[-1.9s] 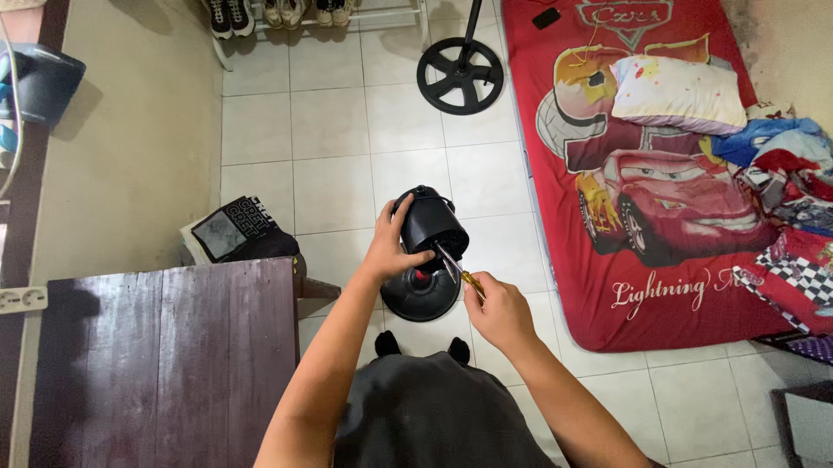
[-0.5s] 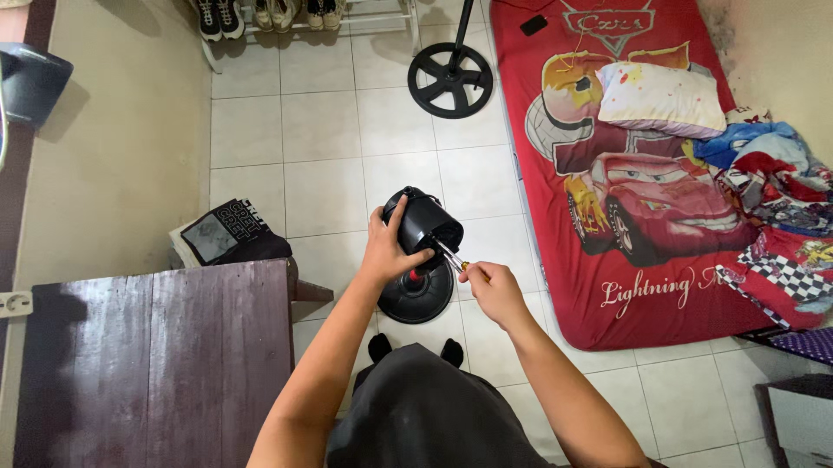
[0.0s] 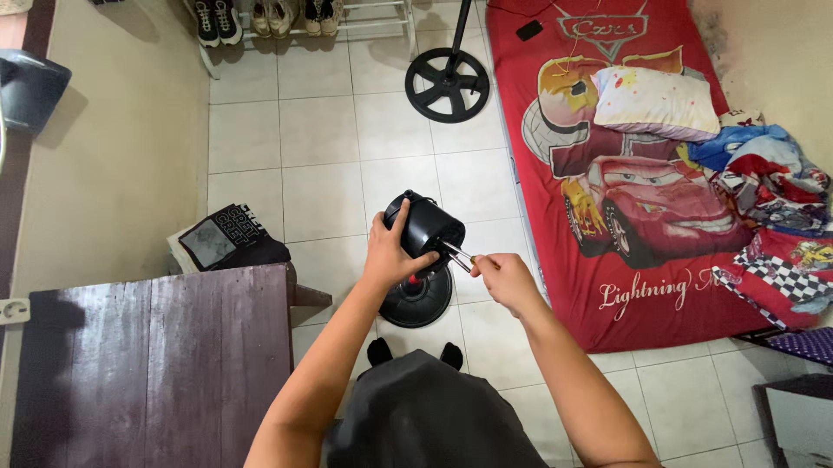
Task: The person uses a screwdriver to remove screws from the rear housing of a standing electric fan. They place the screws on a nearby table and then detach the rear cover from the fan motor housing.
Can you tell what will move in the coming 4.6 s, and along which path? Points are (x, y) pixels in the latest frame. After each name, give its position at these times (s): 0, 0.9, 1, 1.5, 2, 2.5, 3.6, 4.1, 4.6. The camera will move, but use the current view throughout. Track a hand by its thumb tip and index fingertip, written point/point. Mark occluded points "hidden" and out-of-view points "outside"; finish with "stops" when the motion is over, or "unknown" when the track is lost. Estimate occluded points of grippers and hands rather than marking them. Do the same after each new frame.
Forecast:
right hand: (478, 259)/(474, 278) (472, 263)/(475, 251) (474, 262)/(478, 252) (463, 268)/(475, 285) (464, 274)/(462, 265) (465, 263)/(475, 289) (470, 262)/(482, 236) (461, 266)/(462, 259) (455, 269)/(477, 231)

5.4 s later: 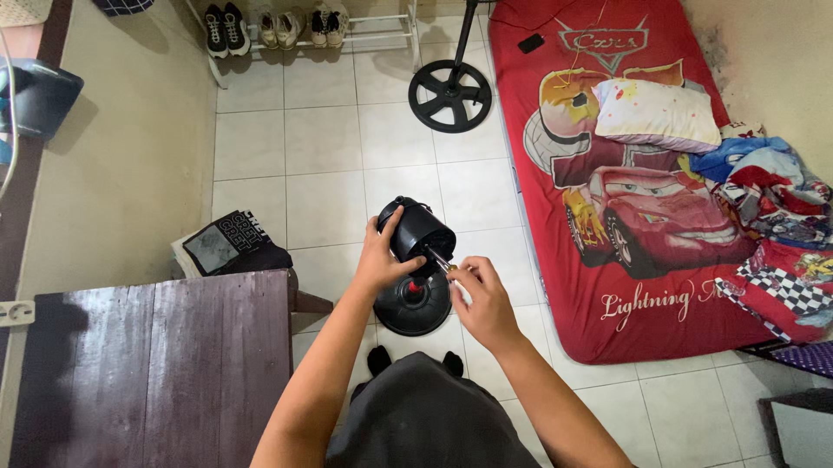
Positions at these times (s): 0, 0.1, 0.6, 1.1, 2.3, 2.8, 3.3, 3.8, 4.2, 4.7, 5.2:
left hand: (422, 264)/(400, 206) (421, 263)/(400, 206) (421, 263)/(398, 205) (421, 263)/(399, 205) (422, 263)/(399, 205) (422, 263)/(399, 206) (421, 264)/(399, 206) (421, 264)/(399, 205) (424, 264)/(402, 211) (422, 259)/(424, 246) (428, 262)/(430, 244)
right hand: (450, 288)/(449, 276) (445, 286)/(455, 262) (456, 274)/(466, 277) (453, 282)/(475, 254) (458, 274)/(473, 263) (453, 282)/(453, 271) (464, 267)/(474, 283) (455, 282)/(457, 271) (460, 273)/(470, 258) (458, 279)/(467, 279) (460, 288)/(465, 277)

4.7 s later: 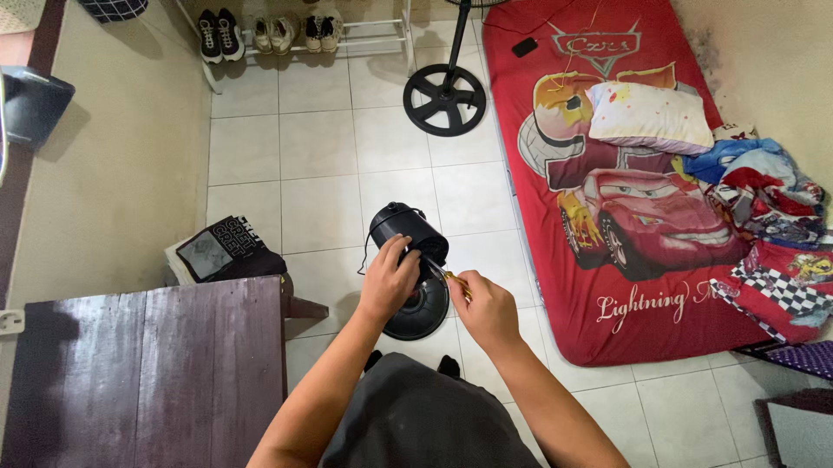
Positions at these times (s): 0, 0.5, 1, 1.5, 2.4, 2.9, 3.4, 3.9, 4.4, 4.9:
yellow-handled screwdriver: (449, 276) (450, 282) (460, 290) (461, 287) (477, 294) (460, 298) (377, 354) (289, 441) outside outside
small metal screw: hidden hidden hidden hidden (436, 273) (407, 292) (354, 388) outside outside outside
left hand: (415, 263)/(416, 251) (421, 266)/(423, 249) (426, 268)/(425, 259) (425, 277)/(425, 255) (430, 276)/(430, 271) (405, 296)/(402, 290) (361, 391)/(335, 369) outside outside outside
right hand: (450, 283)/(459, 282) (452, 291)/(457, 280) (461, 297)/(459, 286) (464, 298)/(467, 279) (482, 306)/(482, 299) (469, 313)/(457, 301) (367, 381)/(369, 367) outside/(294, 464) outside outside

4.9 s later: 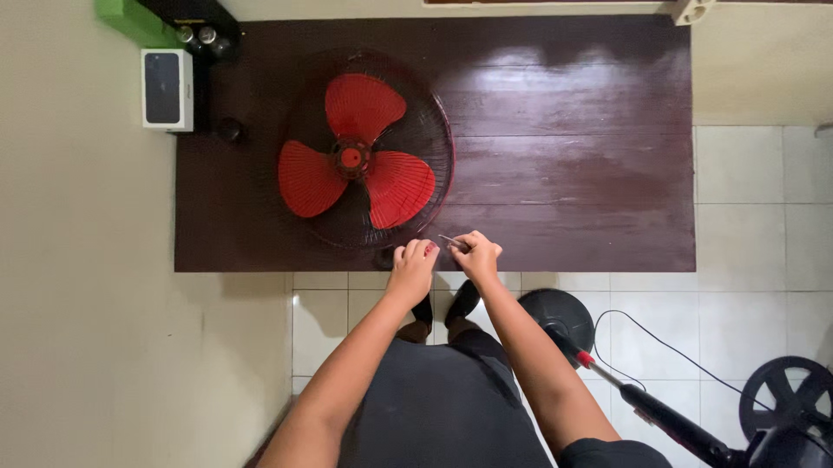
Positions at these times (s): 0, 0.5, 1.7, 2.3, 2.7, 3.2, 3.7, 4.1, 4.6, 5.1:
yellow-handled screwdriver: (459, 244) (456, 244) (572, 376) outside outside outside outside stops
left hand: (428, 267)/(436, 250) (429, 260)/(435, 242) (535, 354)/(562, 359) outside outside outside outside stops
right hand: (452, 247)/(455, 241) (449, 244)/(450, 240) (561, 376)/(562, 373) outside outside outside outside outside stops

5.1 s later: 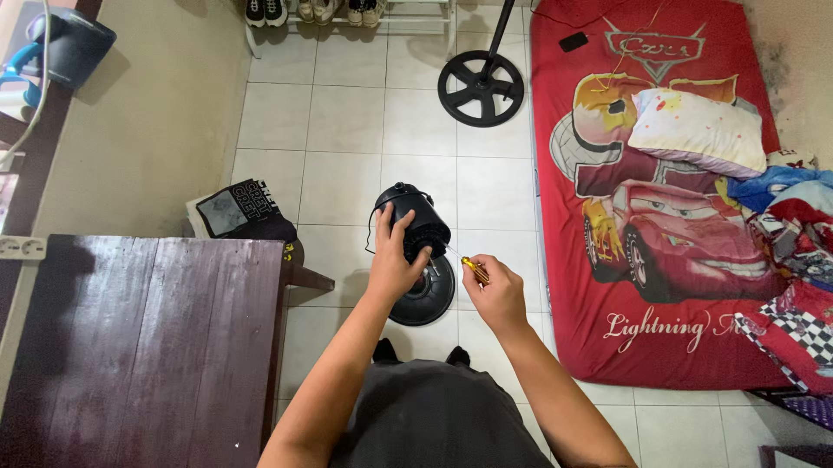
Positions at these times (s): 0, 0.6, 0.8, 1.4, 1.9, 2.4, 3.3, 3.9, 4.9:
right hand: (466, 266)/(473, 260) (472, 254)/(479, 280) (465, 258)/(481, 280) (455, 267)/(470, 272) (464, 264)/(474, 264) (465, 269)/(480, 282) (468, 267)/(478, 236) (460, 277)/(467, 256) (448, 281)/(473, 247)

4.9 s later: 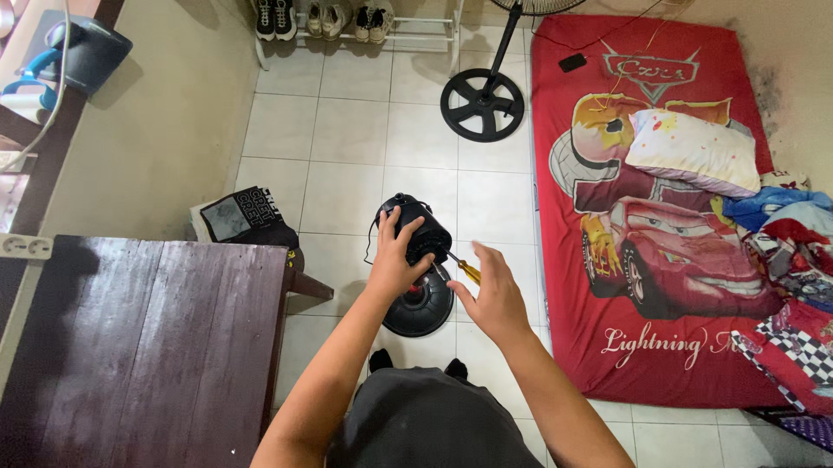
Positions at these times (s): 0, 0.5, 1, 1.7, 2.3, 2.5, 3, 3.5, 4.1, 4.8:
right hand: (452, 283)/(477, 250) (465, 267)/(484, 288) (452, 286)/(470, 261) (461, 279)/(476, 280) (467, 269)/(476, 243) (462, 278)/(471, 251) (466, 272)/(482, 244) (466, 278)/(472, 254) (464, 276)/(474, 248) (460, 278)/(468, 264)

